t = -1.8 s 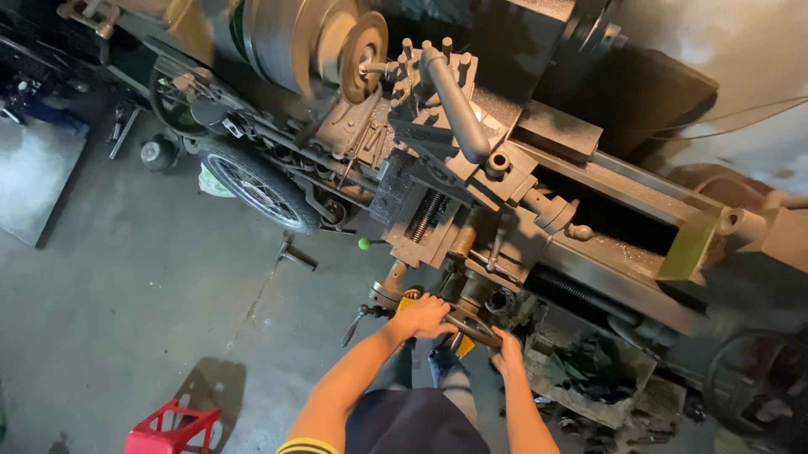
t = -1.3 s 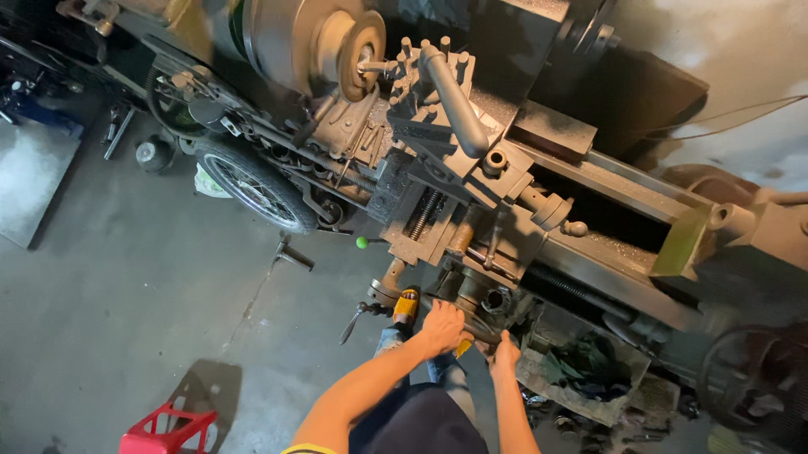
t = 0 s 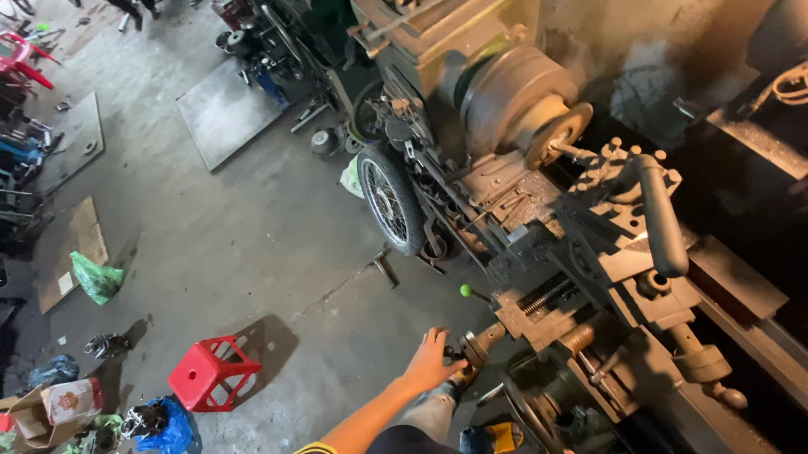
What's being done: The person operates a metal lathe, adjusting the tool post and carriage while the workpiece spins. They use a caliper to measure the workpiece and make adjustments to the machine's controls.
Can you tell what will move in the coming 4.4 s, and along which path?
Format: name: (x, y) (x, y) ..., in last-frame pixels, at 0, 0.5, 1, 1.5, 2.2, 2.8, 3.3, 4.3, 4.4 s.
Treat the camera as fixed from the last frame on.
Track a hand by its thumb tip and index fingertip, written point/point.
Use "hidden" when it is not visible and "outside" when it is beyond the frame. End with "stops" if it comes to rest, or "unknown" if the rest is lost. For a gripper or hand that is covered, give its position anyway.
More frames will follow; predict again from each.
left hand: (468, 368)/(450, 338) (467, 377)/(451, 368) (514, 413)/(508, 392) (550, 425)/(527, 420) (541, 417)/(523, 412) (537, 409)/(518, 406) (530, 401)/(515, 401) (551, 453)/(543, 414) (547, 453)/(544, 424)

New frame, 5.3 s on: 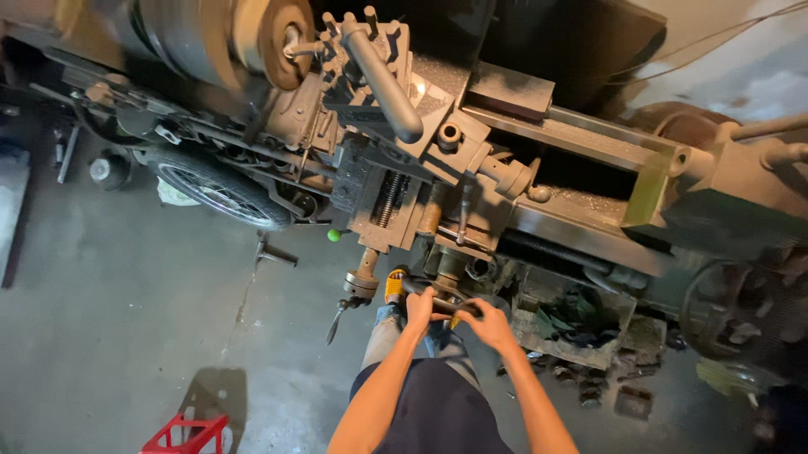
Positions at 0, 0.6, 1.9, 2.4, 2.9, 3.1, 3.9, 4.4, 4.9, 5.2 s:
left hand: (436, 294)/(427, 298) (446, 295)/(428, 301) (449, 298)/(432, 301) (430, 292)/(415, 295) (428, 285)/(415, 297) (448, 292)/(416, 303) (421, 285)/(416, 296) (415, 280)/(400, 287) (447, 297)/(403, 292) (435, 295)/(400, 285)
right hand: (455, 319)/(464, 311) (449, 316)/(466, 320) (445, 313)/(460, 320) (458, 318)/(467, 301) (445, 316)/(464, 324) (437, 312)/(457, 314) (458, 315)/(467, 307) (453, 315)/(465, 313) (445, 314)/(460, 321) (442, 313)/(461, 322)

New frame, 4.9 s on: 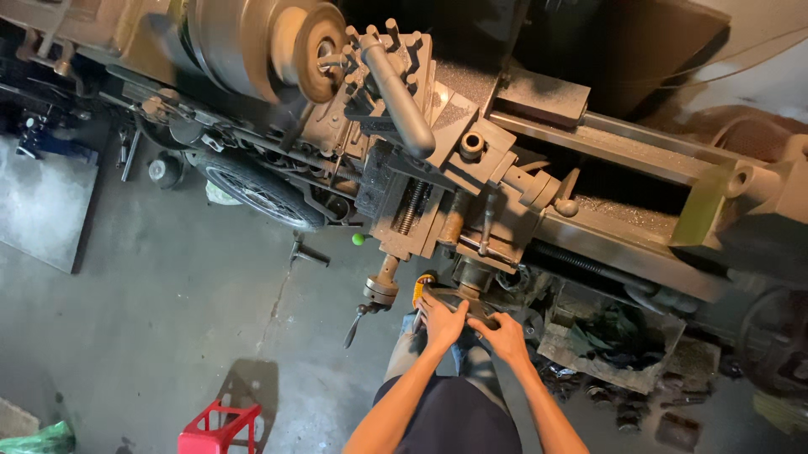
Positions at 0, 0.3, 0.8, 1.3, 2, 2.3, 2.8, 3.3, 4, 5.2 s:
left hand: (469, 308)/(425, 301) (457, 305)/(422, 293) (451, 302)/(435, 296) (447, 300)/(432, 296) (463, 307)/(456, 308) (460, 305)/(451, 310) (453, 301)/(444, 305) (450, 302)/(434, 305) stops
right hand: (467, 325)/(483, 334) (464, 325)/(484, 335) (467, 326)/(482, 324) (475, 327)/(484, 326) (463, 326)/(480, 336) (459, 324)/(479, 336) (445, 322)/(471, 332) (466, 325)/(490, 324) stops

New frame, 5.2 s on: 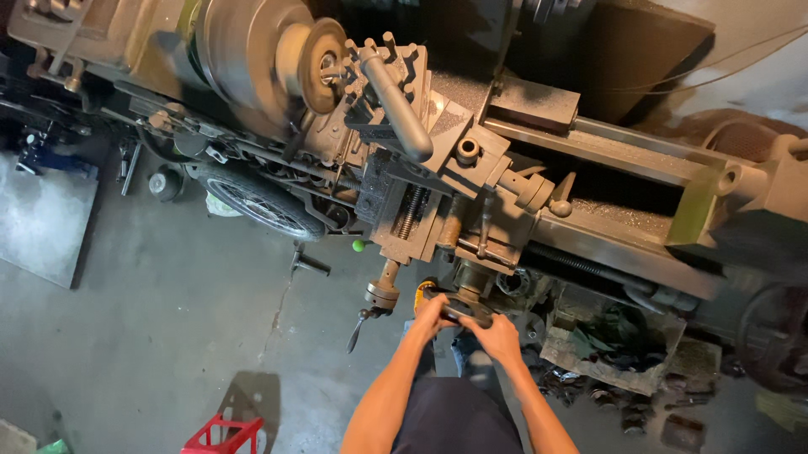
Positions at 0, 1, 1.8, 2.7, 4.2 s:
left hand: (453, 304)/(437, 305) (472, 333)/(450, 316) (466, 329)/(451, 309) (491, 336)/(467, 322) (488, 341)/(475, 321)
right hand: (462, 324)/(489, 326) (491, 308)/(499, 314) (495, 313)/(497, 312) (491, 315)/(494, 311) (484, 318)/(499, 311)

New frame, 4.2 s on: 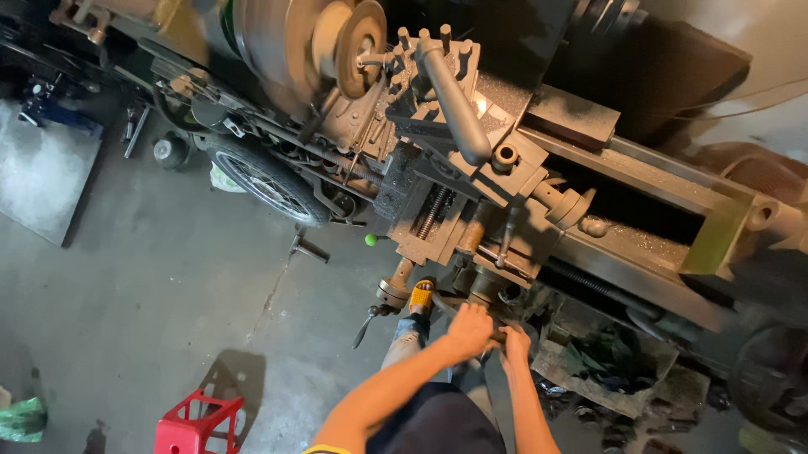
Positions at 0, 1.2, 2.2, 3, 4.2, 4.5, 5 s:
left hand: (497, 352)/(486, 330) (497, 350)/(486, 326) (498, 346)/(491, 336) (391, 317)/(383, 322) (393, 318)/(385, 324) (393, 318)/(384, 324) (402, 319)/(368, 288)
right hand: (494, 327)/(508, 322) (495, 331)/(506, 324) (507, 327)/(507, 322) (495, 340)/(495, 338) (480, 333)/(490, 347) (472, 330)/(485, 348) (460, 324)/(483, 334)

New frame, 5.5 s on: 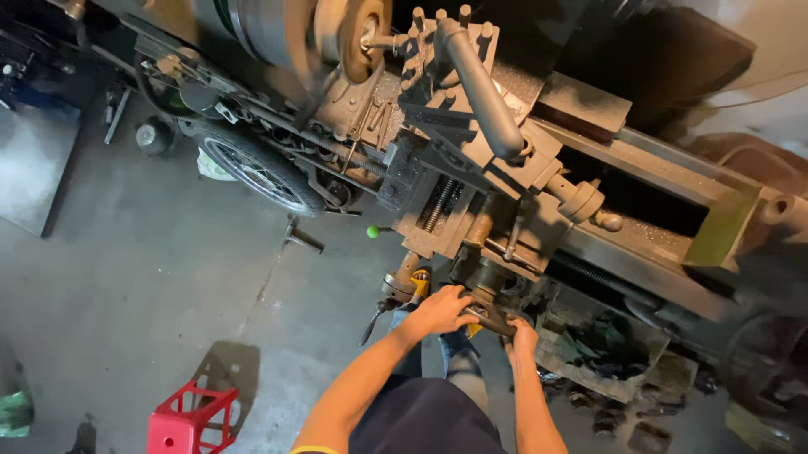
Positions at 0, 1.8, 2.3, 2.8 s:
left hand: (484, 326)/(473, 307) (239, 209)/(252, 215) (155, 194)/(185, 198) (297, 351)/(295, 371)
right hand: (494, 325)/(508, 310) (503, 348)/(506, 366) (501, 355)/(498, 370) (485, 348)/(481, 362)

